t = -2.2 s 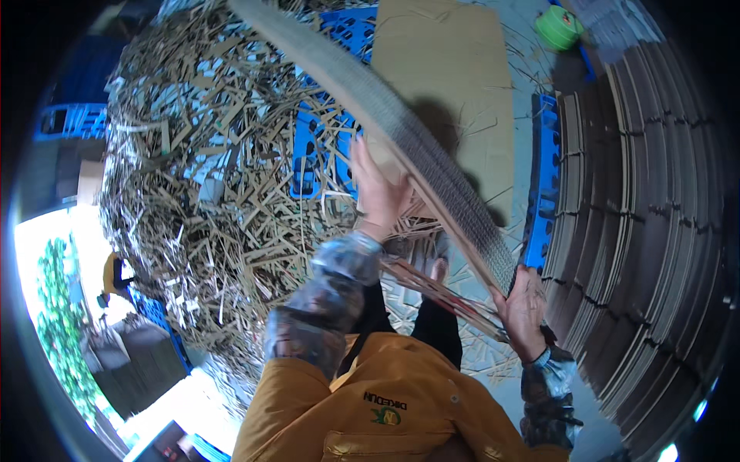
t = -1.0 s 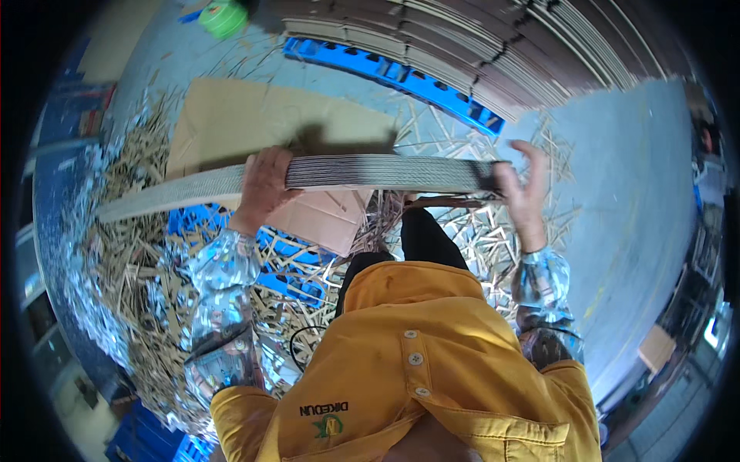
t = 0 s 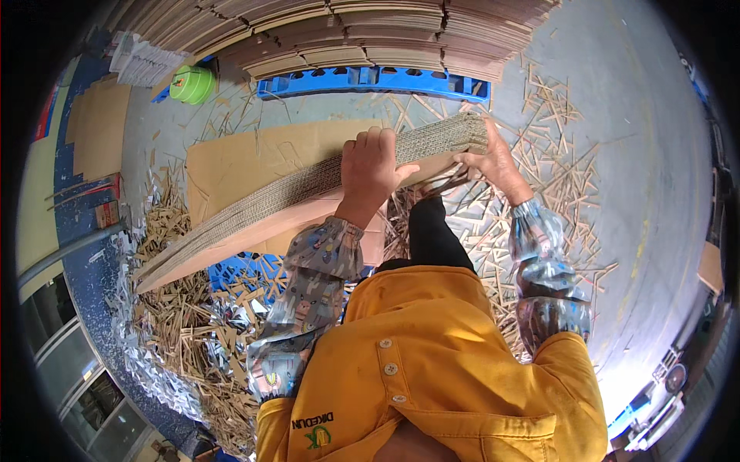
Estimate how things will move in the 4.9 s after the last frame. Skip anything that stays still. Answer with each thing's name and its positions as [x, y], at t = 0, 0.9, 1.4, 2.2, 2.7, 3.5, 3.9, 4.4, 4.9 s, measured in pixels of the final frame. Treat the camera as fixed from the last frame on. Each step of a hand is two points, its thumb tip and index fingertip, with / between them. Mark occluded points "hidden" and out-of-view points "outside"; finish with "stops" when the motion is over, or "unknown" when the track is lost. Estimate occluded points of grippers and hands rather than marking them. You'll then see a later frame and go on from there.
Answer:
stack of die-cut cardboard sheets: [314, 194] [299, 205] [288, 201] [267, 223] [283, 224] [278, 226] [273, 217] [268, 214] [263, 202]
bunch of cardboard trim strips: [445, 181] [447, 192] [432, 182] [373, 179] hidden hidden hidden hidden [326, 207]
left hand: [415, 167]/[390, 141] [422, 160]/[403, 125] [393, 144]/[395, 120] [349, 162]/[341, 150] [310, 199]/[278, 177] [317, 195]/[288, 169] [320, 175]/[293, 155] [298, 176]/[287, 151] [275, 168]/[260, 153]
right hand: [457, 156]/[466, 119] [444, 150]/[440, 122] [426, 172]/[422, 142] [385, 191]/[373, 164] [363, 192]/[354, 169] [345, 194]/[342, 171] [338, 174]/[336, 157] [320, 195]/[321, 179] [313, 217]/[311, 192]

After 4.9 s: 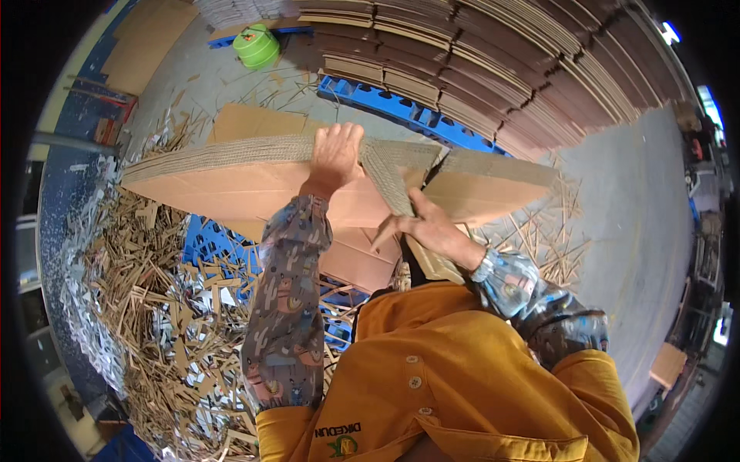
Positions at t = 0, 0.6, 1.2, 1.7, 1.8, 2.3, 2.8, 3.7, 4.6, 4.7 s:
stack of die-cut cardboard sheets: [335, 185] [329, 185] [297, 181] [292, 173] [292, 175] [312, 182] [306, 183] [250, 194] [279, 201] [276, 203]
bunch of cardboard trim strips: [407, 217] [389, 204] [385, 180] [361, 224] [365, 224] hidden hidden [340, 259] [237, 278] [238, 279]
left hand: [365, 158]/[361, 135] [328, 185]/[319, 148] [320, 169]/[315, 135] [317, 152]/[316, 121] [313, 157]/[316, 122] [306, 159]/[310, 134] [306, 161]/[308, 149] [294, 197]/[286, 164] [238, 184]/[236, 176] [240, 184]/[240, 177]
right hand: [401, 220]/[401, 196] [391, 220]/[397, 201] [371, 184]/[389, 159] [343, 222]/[365, 208] [344, 187]/[376, 165] [323, 153]/[337, 140] [303, 180]/[321, 165] [315, 195]/[323, 165] [228, 267]/[229, 245] [233, 270]/[232, 250]

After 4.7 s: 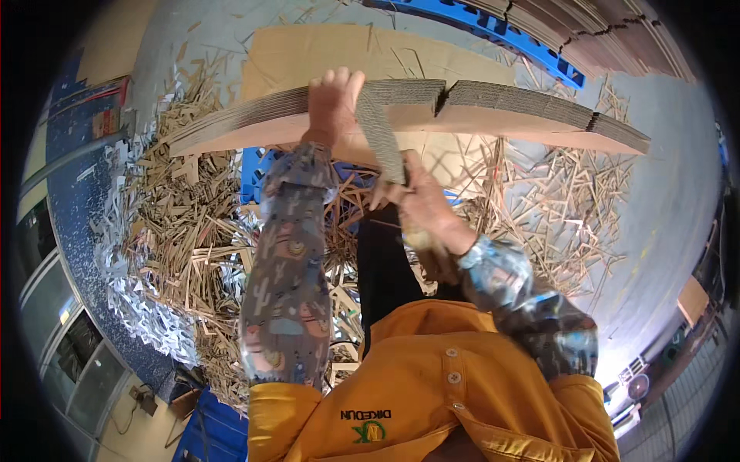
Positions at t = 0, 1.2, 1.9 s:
stack of die-cut cardboard sheets: [414, 106] [333, 113] [323, 107]
bunch of cardboard trim strips: [402, 196] [357, 204] [305, 175]
left hand: [359, 89]/[358, 82] [273, 127]/[257, 102] [282, 105]/[259, 70]
right hand: [391, 187]/[390, 164] [312, 125]/[310, 97] [285, 151]/[288, 127]

